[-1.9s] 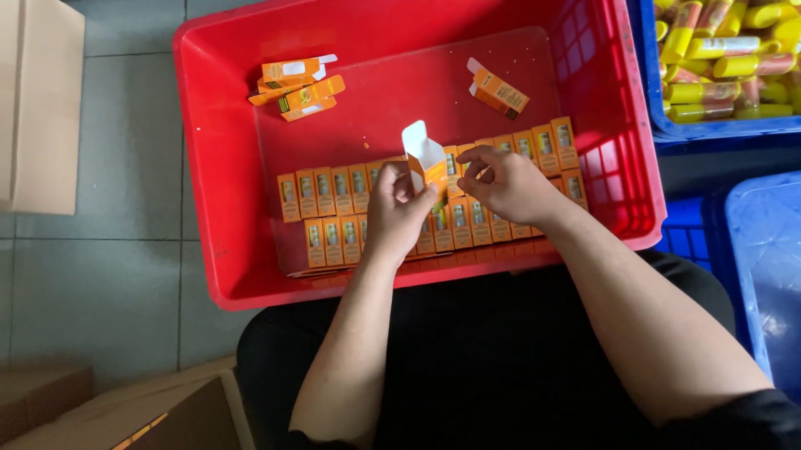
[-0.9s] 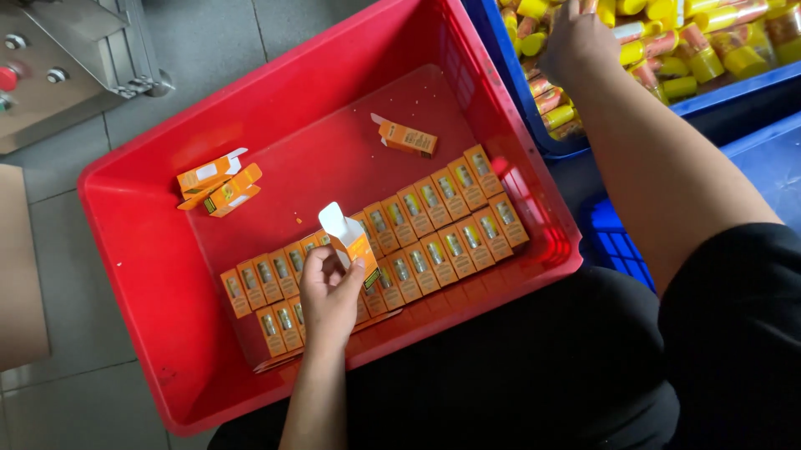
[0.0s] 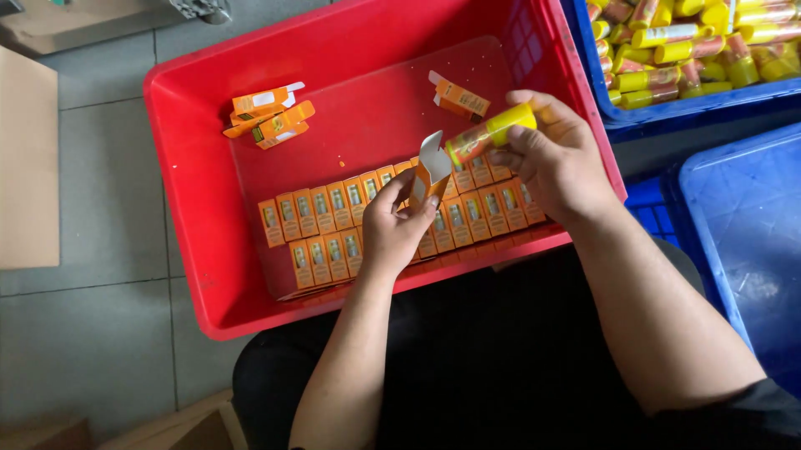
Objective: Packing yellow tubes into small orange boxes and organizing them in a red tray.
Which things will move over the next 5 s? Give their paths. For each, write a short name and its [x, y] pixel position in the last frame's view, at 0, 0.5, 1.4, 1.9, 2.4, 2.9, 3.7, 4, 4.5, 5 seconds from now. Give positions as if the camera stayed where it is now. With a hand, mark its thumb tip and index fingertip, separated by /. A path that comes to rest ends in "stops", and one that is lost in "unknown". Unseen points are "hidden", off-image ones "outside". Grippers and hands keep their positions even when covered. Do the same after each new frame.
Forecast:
small orange box: [428, 177] [430, 180] [428, 193] [431, 193] [438, 199] [433, 197] [430, 201] [437, 200] [441, 205] [442, 188]
yellow tube: [491, 134] [476, 139] [470, 162] [450, 178] hidden hidden hidden hidden hidden hidden
left hand: [434, 202]/[419, 168] [438, 204]/[420, 168] [437, 212]/[425, 178] [436, 212]/[425, 181] [452, 215]/[434, 177] [443, 214]/[429, 173] [433, 214]/[428, 177] [451, 225]/[434, 174] [454, 217]/[436, 175] [451, 210]/[439, 169]
right hand: [517, 126]/[511, 95] [495, 146]/[496, 99] [512, 166]/[504, 183] [496, 158]/[484, 156] [458, 188]/[428, 178] [445, 195]/[428, 179] [442, 219]/[431, 193] [444, 216]/[437, 187] [443, 212]/[442, 177] [444, 196]/[438, 164]

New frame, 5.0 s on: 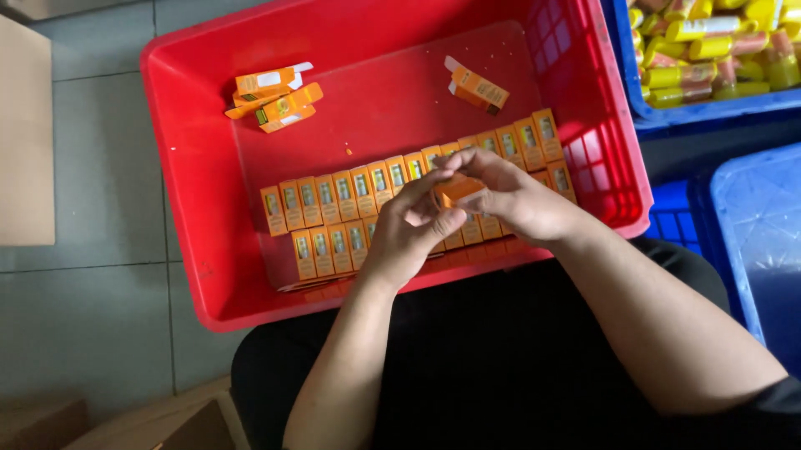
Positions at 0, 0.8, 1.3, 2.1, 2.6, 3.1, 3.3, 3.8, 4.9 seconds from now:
small orange box: [458, 194] [446, 198] [439, 198] [377, 194] [269, 236] [252, 260] [238, 235] [261, 240] [275, 254]
left hand: [467, 217]/[455, 173] [467, 220]/[439, 185] [459, 215]/[427, 190] [397, 213]/[365, 193] [295, 252]/[254, 236] [281, 263]/[255, 265] [271, 245]/[248, 258] [278, 256]/[265, 254] [275, 261]/[272, 256]
right hand: [460, 202]/[455, 169] [446, 208]/[445, 184] [451, 197]/[443, 191] [471, 176]/[446, 156] [444, 209]/[432, 194] [441, 204]/[434, 187] [443, 209]/[435, 193] [438, 205]/[434, 191] [435, 215]/[429, 198]

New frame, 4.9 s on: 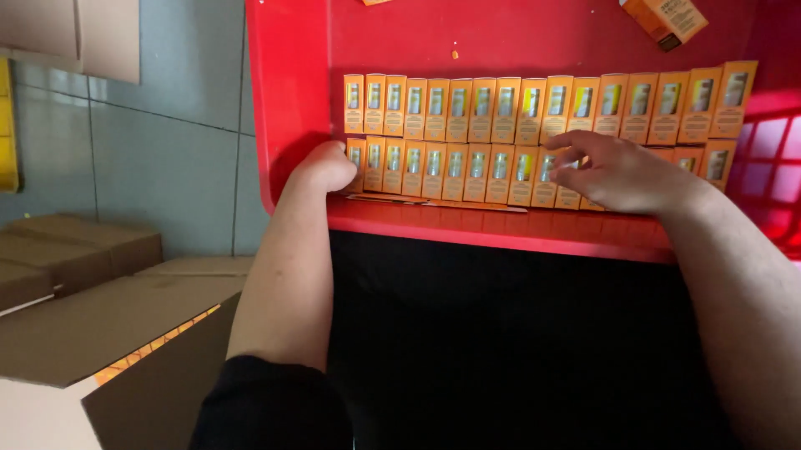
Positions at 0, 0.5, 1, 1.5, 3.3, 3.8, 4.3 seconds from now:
small orange box: [355, 164] [368, 174] stops
small orange box: [666, 16] [666, 16] [666, 16] [703, 0] [765, 127] [763, 133] outside
left hand: [353, 171]/[350, 164] [336, 173]/[342, 126] [356, 146]/[337, 104] outside [751, 178]/[710, 139] [750, 180]/[708, 142] [783, 196]/[784, 154]
right hand: [561, 175]/[555, 149] [557, 173]/[552, 148] [560, 181]/[549, 153] [575, 191]/[557, 176] unknown

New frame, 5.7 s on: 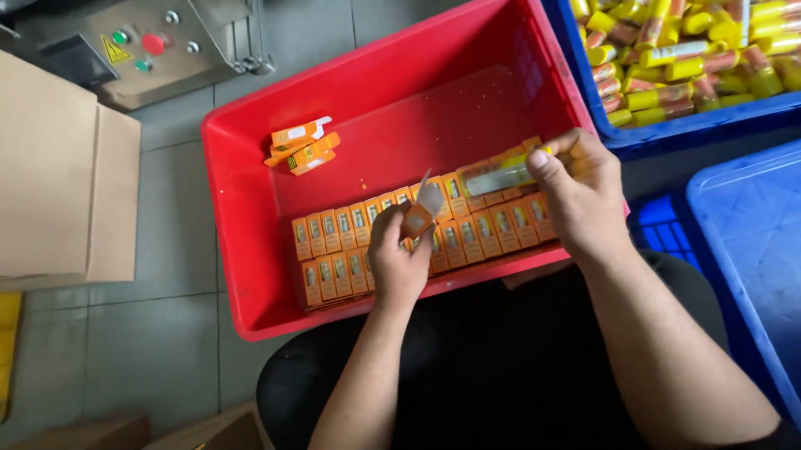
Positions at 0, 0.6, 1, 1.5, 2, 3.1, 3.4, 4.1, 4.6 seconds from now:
small orange box: [423, 210] [435, 213] [441, 214] [443, 210] [441, 210] [442, 216] [440, 217] [431, 224] [441, 231]
yellow tube: [507, 175] [480, 185] [471, 189] [456, 199] [453, 209] hidden hidden hidden hidden
left hand: [429, 225]/[406, 202] [440, 221]/[425, 194] [442, 233]/[429, 201] [441, 232]/[428, 201] [437, 224]/[424, 195] [453, 242]/[402, 182] [454, 247]/[399, 179] [434, 234]/[404, 194] [449, 254]/[427, 198]
right hand: [529, 153]/[533, 160] [491, 168]/[506, 174] [468, 186]/[488, 175] [492, 163]/[493, 176] [473, 189]/[440, 188] [456, 230]/[440, 194] [454, 236]/[438, 198] [448, 238]/[437, 209] [451, 250]/[438, 219]

